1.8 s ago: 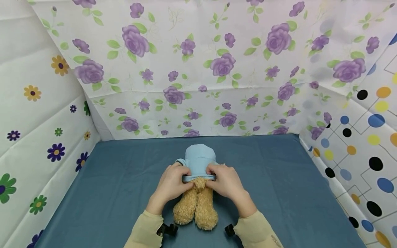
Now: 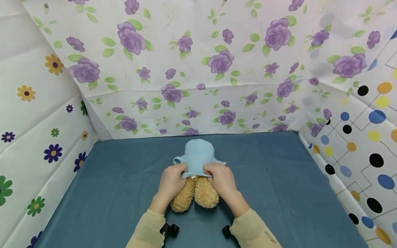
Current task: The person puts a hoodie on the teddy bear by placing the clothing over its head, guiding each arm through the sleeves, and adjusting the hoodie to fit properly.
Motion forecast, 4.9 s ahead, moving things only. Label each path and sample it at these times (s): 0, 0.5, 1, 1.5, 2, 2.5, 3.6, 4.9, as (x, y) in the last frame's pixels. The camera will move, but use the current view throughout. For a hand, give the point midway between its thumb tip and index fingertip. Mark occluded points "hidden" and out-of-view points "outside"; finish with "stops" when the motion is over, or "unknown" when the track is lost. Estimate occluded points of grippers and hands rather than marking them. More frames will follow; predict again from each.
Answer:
left hand: (181, 173) (187, 180) (190, 171) (190, 172) (187, 176) (186, 182) (185, 162) (193, 151)
right hand: (211, 171) (203, 182) (203, 171) (203, 170) (205, 173) (202, 183) (208, 161) (198, 153)

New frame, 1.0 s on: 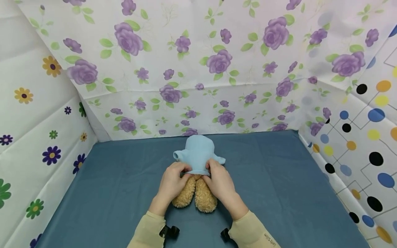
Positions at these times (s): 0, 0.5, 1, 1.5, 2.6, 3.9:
left hand: (190, 172) (189, 173) (186, 177) (185, 183) (184, 162) (193, 151)
right hand: (202, 171) (202, 171) (204, 173) (201, 183) (208, 161) (198, 154)

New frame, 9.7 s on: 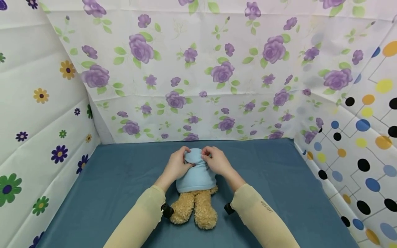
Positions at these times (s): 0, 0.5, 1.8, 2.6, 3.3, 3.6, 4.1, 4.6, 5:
left hand: (191, 157) (189, 158) (189, 164) (189, 164) (187, 165) (189, 162) (190, 161) (191, 156) (192, 157)
right hand: (199, 155) (198, 161) (199, 162) (201, 157) (199, 166) (199, 164) (199, 163) (199, 157) (199, 159)

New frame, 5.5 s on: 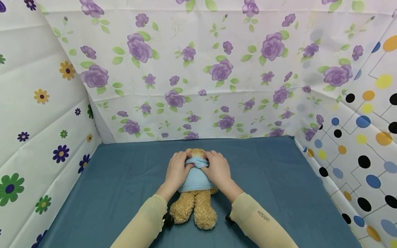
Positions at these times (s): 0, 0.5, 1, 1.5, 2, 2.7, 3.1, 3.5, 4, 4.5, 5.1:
tan teddy bear: (196, 190) (197, 190) (196, 191) (197, 188) (198, 186) (199, 187) (200, 186) (193, 183) (176, 184) (177, 187) (205, 188)
light blue hoodie: (197, 176) (197, 178) (196, 180) (198, 176) (199, 173) (201, 174) (201, 172) (194, 170) (182, 170) (188, 172) (206, 176)
left hand: (192, 160) (188, 165) (191, 164) (187, 165) (178, 170) (187, 175) (188, 175) (181, 169) (170, 173) (180, 175) (193, 172)
right hand: (200, 163) (200, 167) (197, 170) (203, 165) (216, 157) (218, 160) (217, 161) (218, 163) (220, 165) stops

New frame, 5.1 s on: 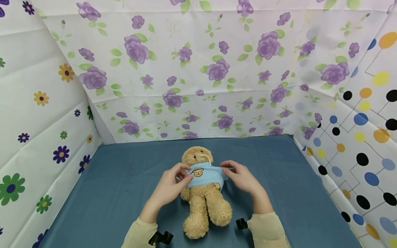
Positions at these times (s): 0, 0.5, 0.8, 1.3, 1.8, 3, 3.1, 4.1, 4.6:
left hand: (191, 172) (193, 172) (195, 172) (197, 167) (198, 170) (197, 171) (197, 171) (200, 173) (200, 173)
right hand: (218, 165) (218, 171) (212, 176) (206, 175) stops

